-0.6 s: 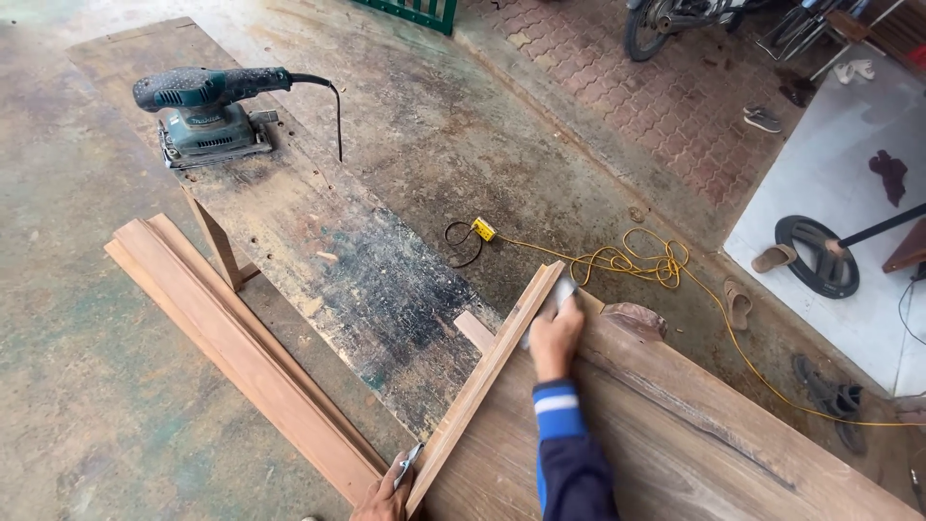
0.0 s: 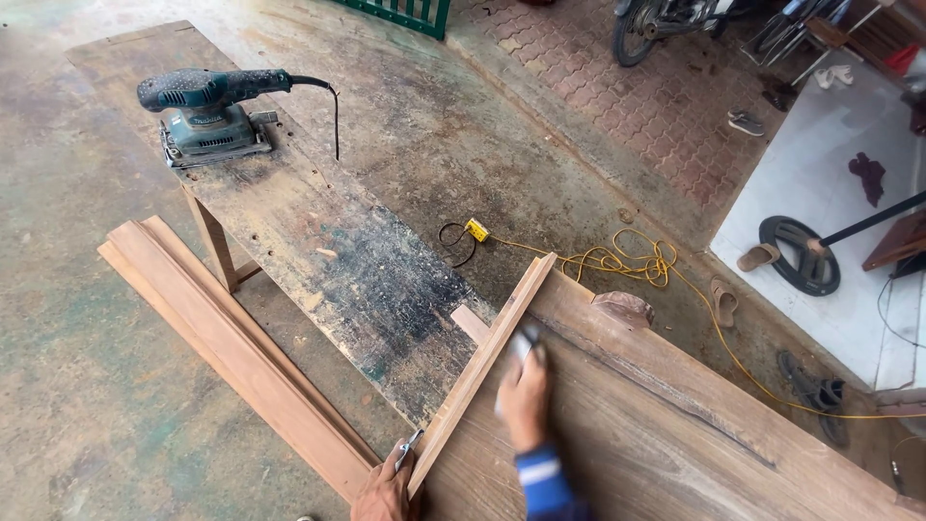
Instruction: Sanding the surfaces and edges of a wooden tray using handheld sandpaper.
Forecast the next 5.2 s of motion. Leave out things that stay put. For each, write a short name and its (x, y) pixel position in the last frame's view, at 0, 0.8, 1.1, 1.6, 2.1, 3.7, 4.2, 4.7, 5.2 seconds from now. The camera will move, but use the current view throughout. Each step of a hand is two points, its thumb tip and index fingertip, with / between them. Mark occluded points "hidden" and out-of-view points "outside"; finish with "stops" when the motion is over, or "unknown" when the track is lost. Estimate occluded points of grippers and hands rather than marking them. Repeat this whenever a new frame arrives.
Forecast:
white sandpaper sheet: (524, 352) (571, 329) (653, 379) (663, 383) (583, 326) (836, 501) outside (578, 381) (575, 390)
left hand: (413, 489)/(409, 448) (410, 479)/(405, 456) (406, 483)/(403, 452) (404, 478)/(403, 454) (404, 468)/(405, 450) unknown
right hand: (517, 354)/(518, 339) (549, 336)/(541, 312) (620, 369)/(610, 345) (636, 375)/(628, 356) (550, 319)/(545, 311) (779, 449)/(791, 428) (801, 503)/(832, 480) (563, 383)/(555, 357) (553, 398)/(543, 371)

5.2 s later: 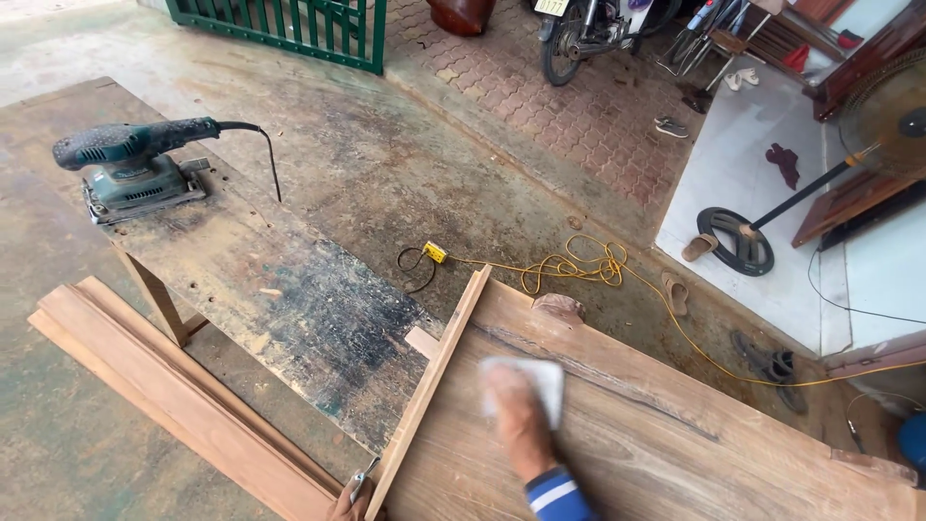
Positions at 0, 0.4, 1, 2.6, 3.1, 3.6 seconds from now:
white sandpaper sheet: (525, 389) (486, 429) (518, 319) (451, 446) outside outside
small metal utility knife: (360, 480) (362, 478) (369, 468) (347, 462) (340, 458) (334, 453)
left hand: (367, 489)/(367, 470) (379, 503)/(370, 474) (377, 507)/(373, 470) (369, 486)/(362, 454) unknown
right hand: (506, 400)/(493, 375) (470, 430)/(455, 402) (482, 328)/(477, 317) (446, 453)/(438, 419) outside outside

